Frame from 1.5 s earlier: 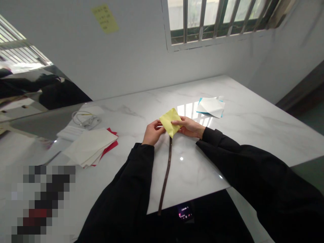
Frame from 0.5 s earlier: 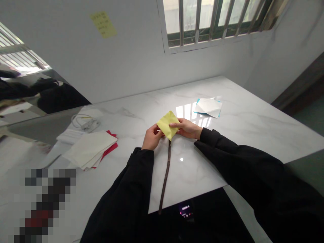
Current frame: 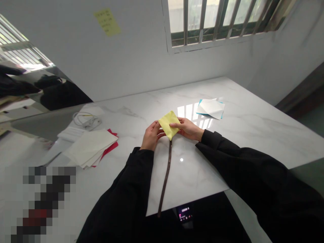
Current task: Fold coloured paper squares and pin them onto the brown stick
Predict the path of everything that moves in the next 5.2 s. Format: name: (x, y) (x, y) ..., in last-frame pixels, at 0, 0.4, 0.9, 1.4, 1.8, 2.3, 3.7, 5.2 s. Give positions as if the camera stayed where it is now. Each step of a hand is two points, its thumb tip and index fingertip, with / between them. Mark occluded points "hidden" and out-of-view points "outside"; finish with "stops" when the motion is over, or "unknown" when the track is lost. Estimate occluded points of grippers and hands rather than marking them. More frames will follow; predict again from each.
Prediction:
yellow paper square: (170, 125) (169, 126) (169, 124) (169, 126) (168, 127) (168, 127) (160, 123) (164, 118)
left hand: (162, 121)/(165, 123) (169, 127)/(168, 124) (170, 128)/(168, 124) (169, 128)/(166, 125) (170, 129)/(166, 124) (170, 128)/(167, 126) (153, 119)/(155, 120) (169, 127)/(162, 120)
right hand: (169, 125)/(168, 122) (169, 127)/(170, 122) (170, 125)/(172, 116) (170, 125)/(172, 113) (169, 127)/(169, 126) (169, 128)/(169, 127) (172, 120)/(170, 120) (168, 124)/(171, 110)

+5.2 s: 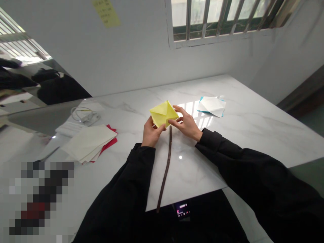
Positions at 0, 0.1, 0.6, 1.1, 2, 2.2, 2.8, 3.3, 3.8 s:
yellow paper square: (164, 114) (166, 115) (163, 115) (166, 121) (173, 116) (172, 116) stops
left hand: (168, 124)/(162, 117) (169, 125)/(164, 117) (157, 116)/(152, 111) (158, 118)/(158, 117) (168, 124)/(168, 117) (167, 123)/(164, 114) (163, 121)/(159, 113) (162, 120)/(157, 115) (160, 120)/(155, 111)
right hand: (168, 120)/(171, 106) (169, 118)/(171, 108) (172, 115)/(173, 122) (174, 119)/(174, 107) (182, 107)/(184, 113) (182, 106)/(182, 112) (183, 104)/(182, 112) (183, 104)/(180, 111) (182, 104)/(179, 113)

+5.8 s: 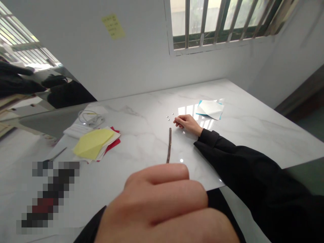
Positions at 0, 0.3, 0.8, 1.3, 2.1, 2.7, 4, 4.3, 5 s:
white paper square: (211, 109) (211, 109) (211, 109) (211, 109) (213, 107) (210, 107) (171, 121) (169, 120) (162, 127)
right hand: (175, 119)/(174, 124) (175, 118)/(174, 123) (180, 111)/(179, 117) (193, 109)/(192, 103) (201, 110)/(204, 104) (207, 106)/(205, 104) (180, 115)/(182, 115) (178, 116)/(181, 117) (172, 122)/(174, 125)

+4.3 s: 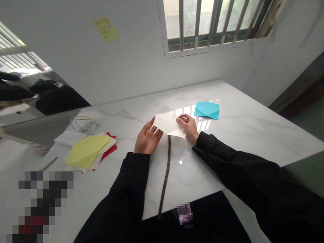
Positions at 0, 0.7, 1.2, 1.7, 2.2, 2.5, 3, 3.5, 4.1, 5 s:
white paper square: (169, 124) (162, 132) (161, 130) (161, 131) (161, 131) (162, 131) (162, 132) (163, 129) (164, 130) (165, 132)
left hand: (150, 122)/(156, 118) (160, 125)/(156, 123) (159, 124)/(160, 132) (156, 122)/(156, 135) (156, 123)/(154, 136) (157, 123)/(155, 137) (159, 123)/(159, 135) (163, 126)/(164, 129) (165, 127)/(165, 131) (167, 128)/(166, 133)
right hand: (176, 119)/(179, 119) (171, 125)/(173, 128) (171, 126)/(175, 134) (171, 125)/(177, 133) (172, 124)/(177, 133) (173, 121)/(178, 133) (171, 126)/(173, 132) (170, 127)/(170, 131) (169, 129)/(169, 130) (169, 130)/(168, 131)

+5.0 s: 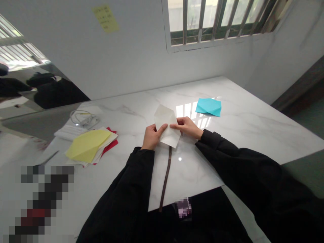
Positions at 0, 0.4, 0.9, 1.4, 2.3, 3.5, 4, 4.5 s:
left hand: (168, 123)/(166, 128) (168, 123)/(167, 128) (165, 120)/(165, 129) (164, 120)/(165, 129) (165, 122)/(162, 134) stops

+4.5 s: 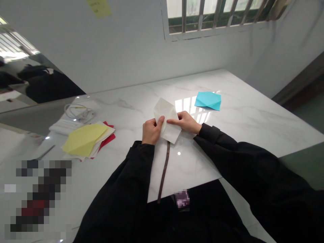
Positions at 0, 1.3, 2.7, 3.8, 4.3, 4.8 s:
left hand: (164, 117)/(160, 129) (164, 117)/(160, 129) (164, 117)/(160, 129) (165, 115)/(163, 125) (164, 115)/(163, 118) (166, 118)/(163, 119)
right hand: (167, 121)/(169, 124) (167, 121)/(170, 124) (167, 121)/(170, 124) (167, 119)/(169, 122) (169, 115)/(170, 117) (169, 116)/(169, 118)

